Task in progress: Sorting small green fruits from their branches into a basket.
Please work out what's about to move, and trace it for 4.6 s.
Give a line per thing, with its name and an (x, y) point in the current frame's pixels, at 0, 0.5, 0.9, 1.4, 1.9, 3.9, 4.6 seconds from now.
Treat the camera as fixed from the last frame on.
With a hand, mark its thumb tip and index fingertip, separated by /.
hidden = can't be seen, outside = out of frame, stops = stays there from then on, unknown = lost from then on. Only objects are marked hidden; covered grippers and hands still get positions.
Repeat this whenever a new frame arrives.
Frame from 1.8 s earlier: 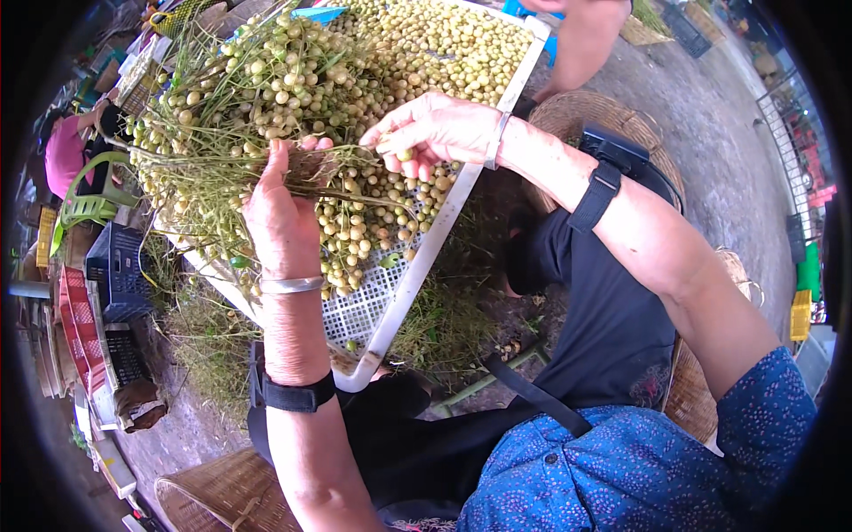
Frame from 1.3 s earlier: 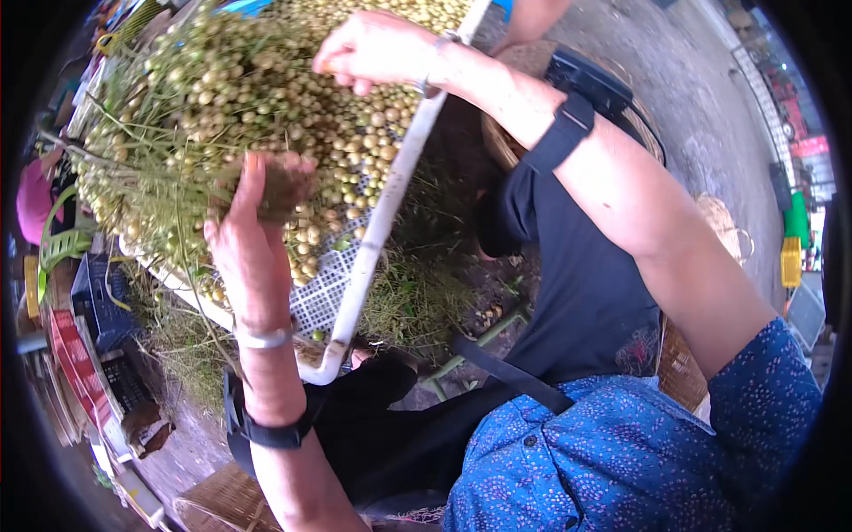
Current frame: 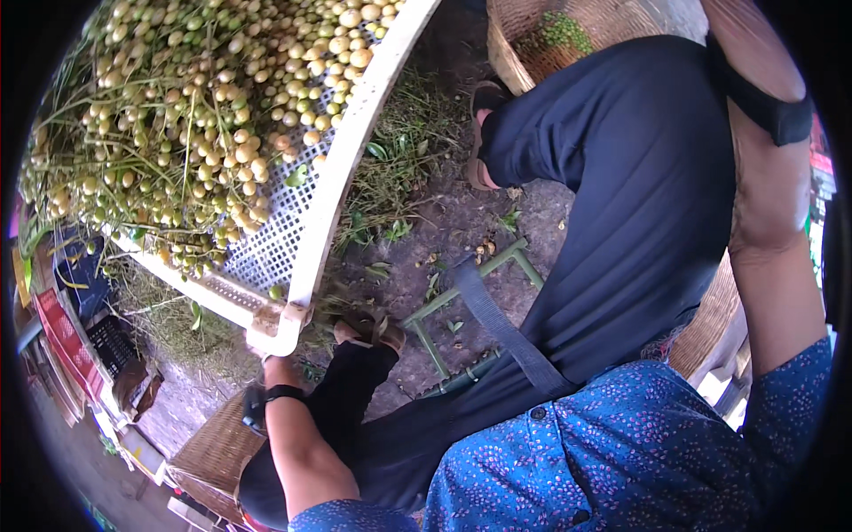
left hand: (287, 302)/(271, 300) (341, 293)/(328, 267) (413, 271)/(413, 265) (428, 240)/(428, 237) (449, 159)/(442, 157) (278, 29)/outside (248, 31)/(275, 14)

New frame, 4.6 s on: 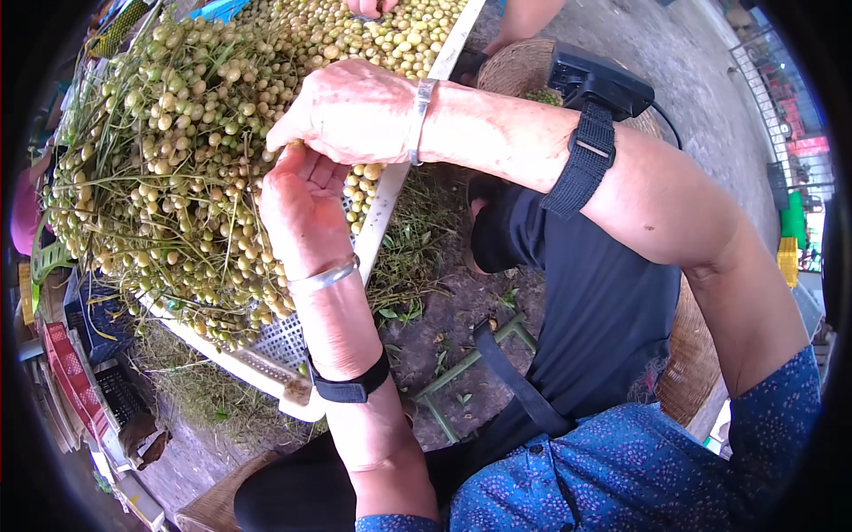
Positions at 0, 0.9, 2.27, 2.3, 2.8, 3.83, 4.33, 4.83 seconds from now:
loose pile of bare green stems: (410, 246) (402, 247) (390, 301) (387, 306) (363, 387) (283, 410) (261, 385) (273, 347)
left hand: (288, 141)/(307, 125) (461, 210)/(438, 188) (414, 297)/(417, 256) (405, 297)/(411, 260) (314, 390)/(301, 373) (245, 404)/(253, 386) (246, 362)/(230, 346) (284, 369)/(278, 349)
right hand: (304, 135)/(291, 140) (442, 56)/(441, 52) (435, 78)/(396, 46) (439, 78)/(400, 47) (393, 117)/(360, 97) (365, 181)/(359, 169) (310, 228)/(298, 229) (282, 234)/(290, 229)

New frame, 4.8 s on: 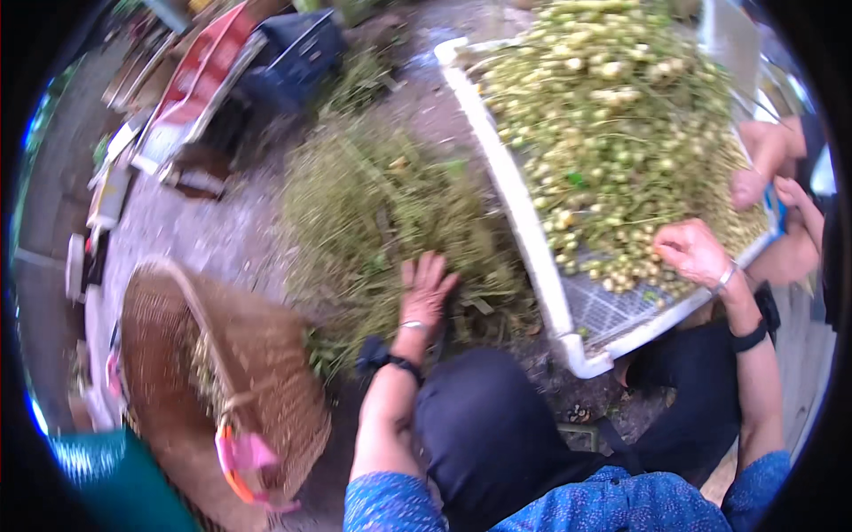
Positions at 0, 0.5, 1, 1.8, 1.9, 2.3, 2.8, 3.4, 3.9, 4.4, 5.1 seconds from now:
heap of fruit-laden branches: (612, 133) (612, 133) (612, 133) (629, 129) (632, 133) (631, 151) (648, 155) (673, 153) (648, 150) (650, 128) (650, 128)
fruit sprig with a thick pale stalk: hidden hidden hidden hidden hidden hidden hidden outside (744, 150) (740, 175) (732, 179)
left hand: (437, 296)/(454, 279) (428, 299)/(433, 283) (549, 3)/outside (745, 215)/(744, 162) (745, 237)/(750, 187) (706, 136)/(702, 111) (608, 14)/outside unknown
right hand: (661, 251)/(662, 252) (666, 241)/(656, 236) (677, 9)/(697, 18) (740, 126)/(731, 100) (740, 143)/(732, 124) (722, 161)/(713, 166) (729, 176)/(722, 183) (748, 186)/(718, 181) (676, 154)/(683, 142) (762, 179)/(747, 196) (731, 205)/(730, 197)

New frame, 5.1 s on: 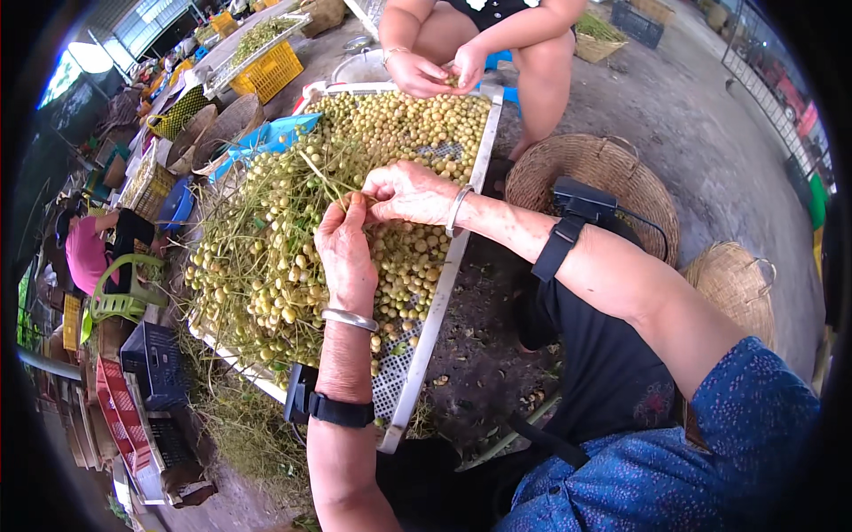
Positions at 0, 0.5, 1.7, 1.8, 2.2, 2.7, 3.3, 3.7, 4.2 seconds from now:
heap of fruit-laden branches: (273, 253) (273, 253) (273, 253) (273, 253) (273, 253) (273, 253) (283, 230) (270, 232) (285, 239)
fruit sprig with a thick pale stalk: (346, 202) (353, 210) hidden hidden hidden (272, 273) (301, 282) (279, 288) (285, 297)
left hand: (355, 194)/(365, 191) (351, 209)/(349, 194) (228, 312)/(255, 292) (232, 320)/(257, 304) (237, 313)/(256, 309) (250, 256)/(277, 250) (245, 270)/(281, 283) (253, 274)/(285, 273) (269, 291)/(293, 284)
right hand: (371, 217)/(370, 205) (373, 203)/(360, 196) (475, 433)/(469, 433) (471, 443)/(464, 440) (471, 428)/(465, 422) (464, 392)/(465, 386) (309, 225)/(319, 226) (269, 156)/(282, 155) (316, 151)/(362, 147)

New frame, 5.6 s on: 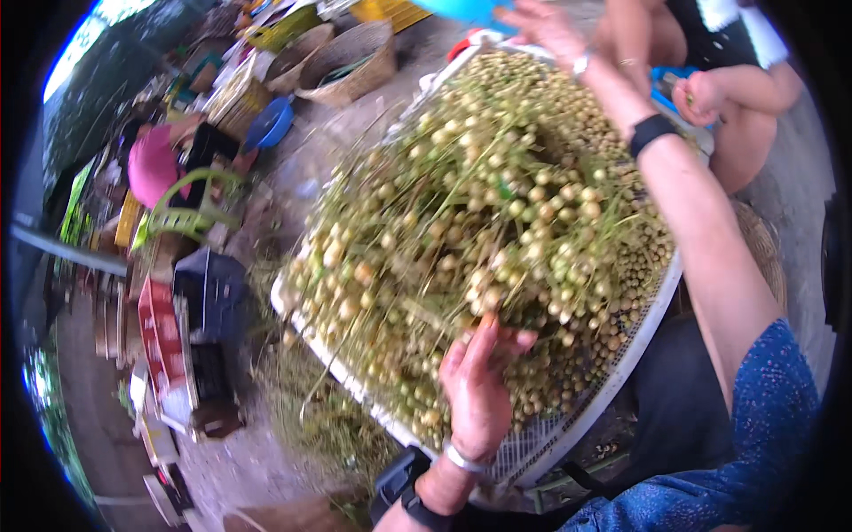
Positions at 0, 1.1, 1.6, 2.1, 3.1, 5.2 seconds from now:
blue plastic dustpan: (466, 9) (342, 463) (342, 463) (342, 463) outside hidden
left hand: (498, 321)/(516, 327) (510, 310)/(488, 313) (546, 360)/(550, 337) (275, 427)/(272, 424) outside (526, 306)/(534, 306)
right hand: (512, 1)/(513, 2) (338, 503)/(315, 496) (541, 360)/(517, 316) (549, 360)/(530, 313) (524, 334)/(508, 301) (593, 281)/(547, 269)

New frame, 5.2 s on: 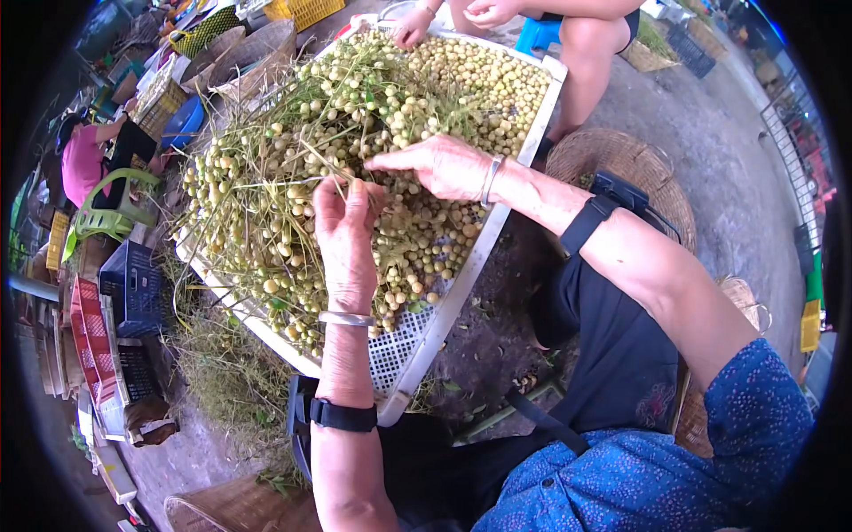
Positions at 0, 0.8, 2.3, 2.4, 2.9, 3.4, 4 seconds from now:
heap of fruit-laden branches: (306, 166) (323, 134) (310, 158) stops
thin branch with green fruits: (349, 184) (351, 194) (347, 209) (345, 205) (351, 204) (354, 199) (355, 197)
left hand: (352, 184)/(360, 185) (345, 184)/(362, 179) (325, 192)/(344, 192) (325, 189)/(343, 191) (328, 189)/(340, 192) (326, 187)/(343, 189) (323, 183)/(343, 181)
right hand: (424, 174)/(378, 167) (438, 141)/(386, 126) (421, 165)/(417, 156) (427, 166)/(415, 155) (407, 195)/(403, 200) (421, 182)/(414, 186) (413, 185)/(410, 193)

